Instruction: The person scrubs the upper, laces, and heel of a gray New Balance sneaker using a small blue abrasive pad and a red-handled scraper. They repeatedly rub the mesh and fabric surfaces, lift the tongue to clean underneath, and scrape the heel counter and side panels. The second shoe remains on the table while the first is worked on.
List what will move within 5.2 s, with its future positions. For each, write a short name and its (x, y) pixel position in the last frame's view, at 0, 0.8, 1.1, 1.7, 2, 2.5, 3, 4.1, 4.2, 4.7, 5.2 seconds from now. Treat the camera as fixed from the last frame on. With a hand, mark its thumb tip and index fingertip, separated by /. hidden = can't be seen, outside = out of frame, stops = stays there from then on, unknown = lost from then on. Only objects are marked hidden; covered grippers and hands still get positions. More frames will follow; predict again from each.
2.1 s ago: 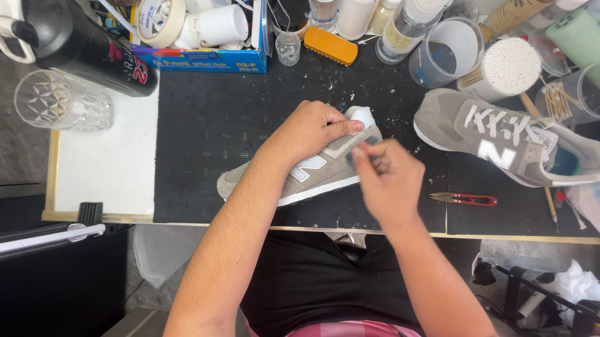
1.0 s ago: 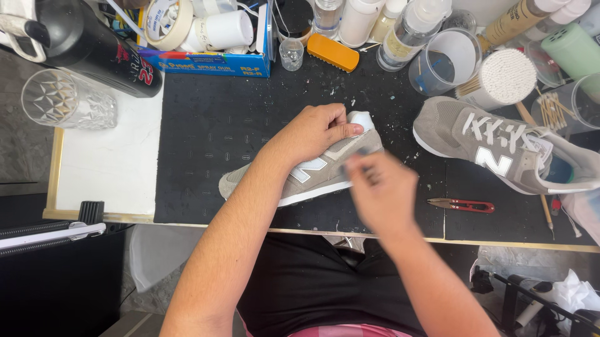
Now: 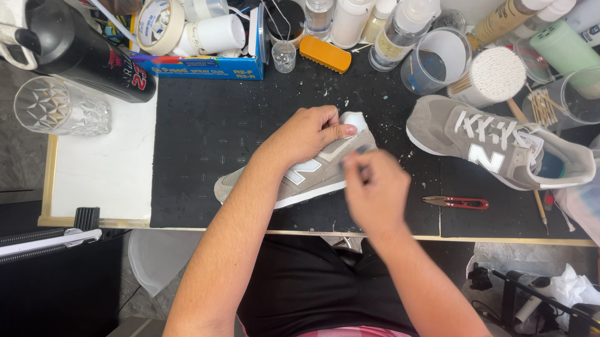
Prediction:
gray New Balance sneaker: (304, 171) (301, 171) (304, 171) (304, 167) (302, 165) (304, 163) (308, 163) (291, 161) stops
small dark blue abrasive pad: (354, 157) (357, 154) (392, 172) (410, 183) (402, 177) (403, 180) (405, 176) (354, 128) (345, 142) (358, 123) (352, 134)
left hand: (356, 131)/(330, 136) (356, 132)/(332, 136) (356, 133)/(331, 136) (371, 169)/(368, 114) (375, 130)/(363, 109) (358, 113)/(353, 99) (358, 119)/(355, 113) (323, 193)/(327, 114) stops
right hand: (347, 157)/(353, 163) (351, 154)/(357, 156) (385, 174)/(392, 166) (405, 190)/(419, 171) (397, 186)/(405, 167) (400, 186)/(402, 176) (399, 180)/(406, 171) (345, 143)/(343, 128) (339, 152)/(338, 138) (347, 138)/(346, 124) (343, 151)/(341, 139)

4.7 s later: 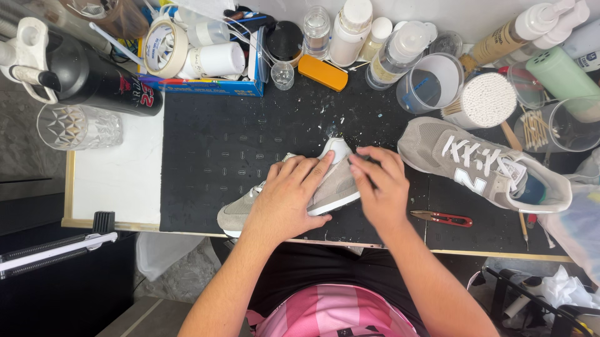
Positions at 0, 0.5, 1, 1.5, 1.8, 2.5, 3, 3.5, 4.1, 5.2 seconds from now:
gray New Balance sneaker: (294, 191) (295, 192) (293, 193) (296, 191) (295, 189) (296, 184) (296, 185) (296, 186) (299, 193) (245, 260)
small dark blue abrasive pad: (360, 159) (353, 169) (348, 182) (348, 176) (348, 173) (349, 165) (344, 169) (344, 169) (353, 180) (361, 170)
left hand: (326, 223)/(330, 153) (328, 222)/(330, 152) (328, 222)/(332, 153) (328, 220)/(331, 148) (326, 216)/(335, 151) (328, 214)/(333, 142) (328, 213)/(332, 140) (329, 215)/(336, 143) (334, 219)/(340, 148) outside
right hand: (349, 171)/(348, 160) (345, 184)/(343, 174) (344, 190)/(344, 174) (357, 173)/(352, 164) (355, 177)/(352, 168) (348, 187)/(344, 179) (341, 188)/(338, 181) (347, 186)/(340, 177) (343, 193)/(343, 186) (353, 183)/(355, 177)

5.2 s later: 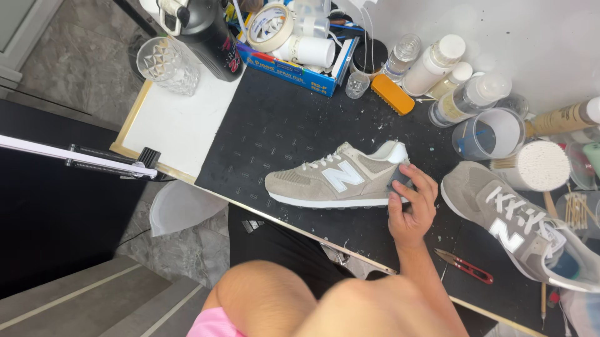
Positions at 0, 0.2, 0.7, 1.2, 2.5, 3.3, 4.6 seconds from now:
gray New Balance sneaker: (337, 180) (337, 180) (347, 178) (352, 175) (343, 166) (346, 169) (340, 175)
small dark blue abrasive pad: (398, 179) (388, 175) (426, 172) (428, 200) (503, 119) stops
red-handled thread snips: (466, 267) (466, 267) (466, 267) (466, 267) (414, 215) (509, 119) (416, 193)
left hand: (424, 312)/(445, 264) (370, 260)/(381, 221) (381, 192)/(384, 147) (393, 187)/(386, 152) (403, 148)/(388, 151) (400, 161)/(408, 151) (400, 170)/(412, 158)
right hand: (388, 189)/(392, 184) (377, 190)/(380, 183) (423, 184)/(425, 179) (432, 225)/(438, 216) (404, 216)/(418, 204) (493, 122)/(515, 114) (405, 194)/(412, 182)

